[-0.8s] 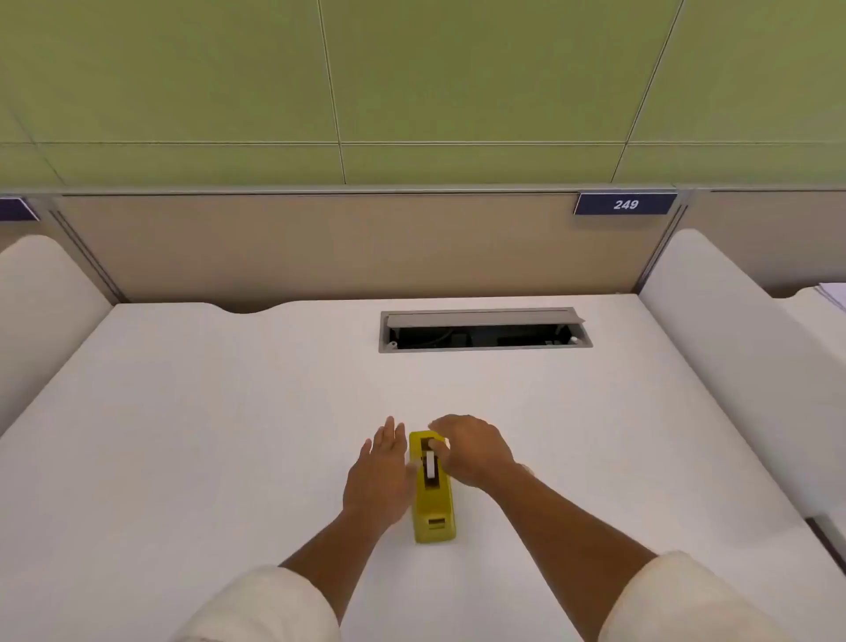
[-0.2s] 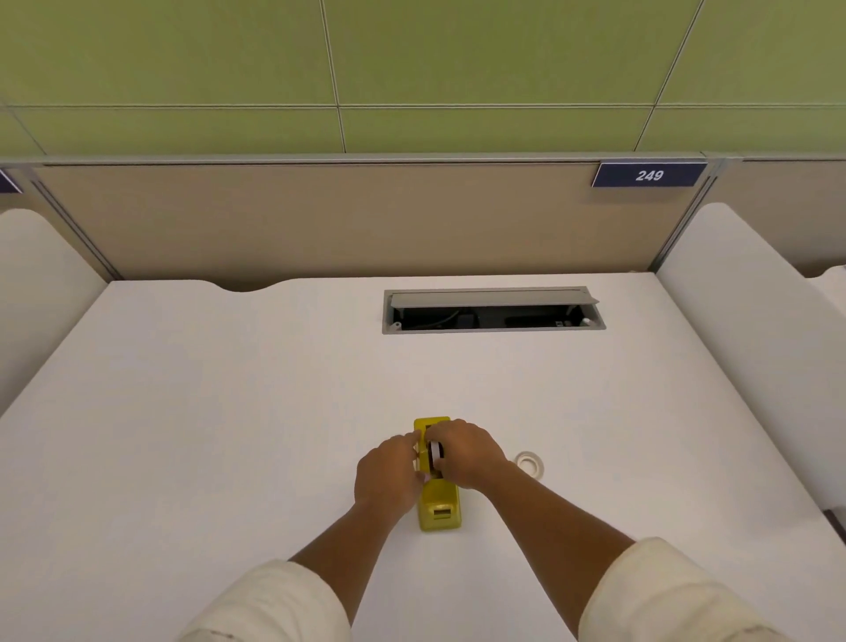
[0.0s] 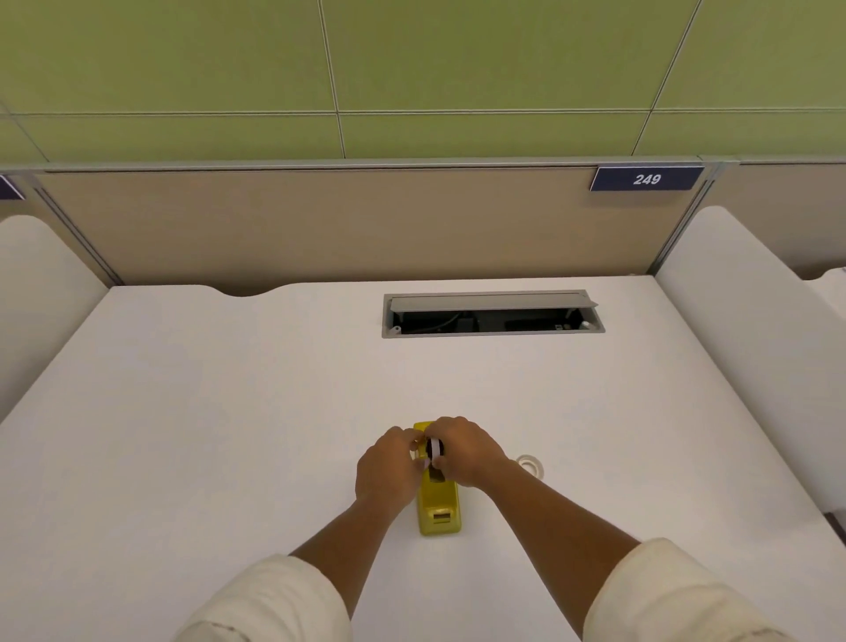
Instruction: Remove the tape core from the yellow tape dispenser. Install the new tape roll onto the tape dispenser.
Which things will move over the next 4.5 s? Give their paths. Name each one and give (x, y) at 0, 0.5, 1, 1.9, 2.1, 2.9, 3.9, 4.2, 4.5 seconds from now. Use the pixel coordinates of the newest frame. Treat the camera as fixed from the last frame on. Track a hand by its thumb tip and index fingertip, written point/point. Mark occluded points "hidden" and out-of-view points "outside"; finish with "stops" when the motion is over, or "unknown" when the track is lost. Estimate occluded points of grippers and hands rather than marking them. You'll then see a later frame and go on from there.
empty white tape core: (435, 450) (446, 434) (483, 417) (490, 445) stops
clear tape roll: (529, 467) (529, 467) (529, 467) hidden hidden (469, 415) (442, 436) (436, 448) (436, 449)
small black spindle: hidden (438, 429) (453, 419) (462, 421) (461, 421) (451, 418) (435, 432) (429, 445) (430, 448)
left hand: (426, 453)/(422, 431) (439, 434)/(443, 426) (447, 421)/(447, 411) (458, 424)/(456, 412) (458, 424)/(455, 414) (449, 419)/(447, 406) (432, 442)/(434, 425) (426, 457)/(432, 438) (424, 466)/(430, 439)
right hand: (438, 459)/(429, 447) (439, 442)/(438, 423) (479, 426)/(481, 404) (497, 471)/(512, 441) (523, 490)/(523, 450) (463, 436)/(466, 408) (438, 453)/(437, 421) (438, 466)/(437, 444) (439, 465)/(436, 445)

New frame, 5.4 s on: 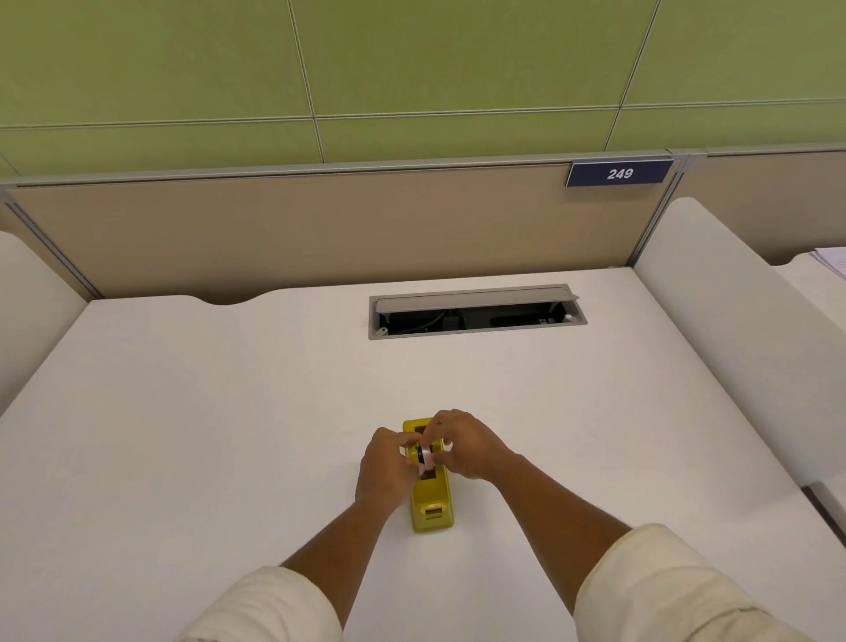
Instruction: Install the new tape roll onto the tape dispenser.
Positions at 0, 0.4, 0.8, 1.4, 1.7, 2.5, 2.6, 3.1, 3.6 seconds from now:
left hand: (426, 463)/(419, 436) (411, 468)/(413, 434) (409, 470)/(410, 436) (410, 470)/(412, 434) (408, 470)/(411, 433) (409, 459)/(408, 439) (408, 464)/(410, 433) (409, 463)/(411, 433) (404, 470)/(408, 435)
right hand: (428, 459)/(423, 448) (431, 454)/(428, 457) (432, 471)/(426, 476) (435, 498)/(436, 493) (433, 507)/(437, 506) (438, 527)/(439, 526) (438, 526)/(441, 523) (436, 529)/(450, 519) (435, 508)/(435, 512)

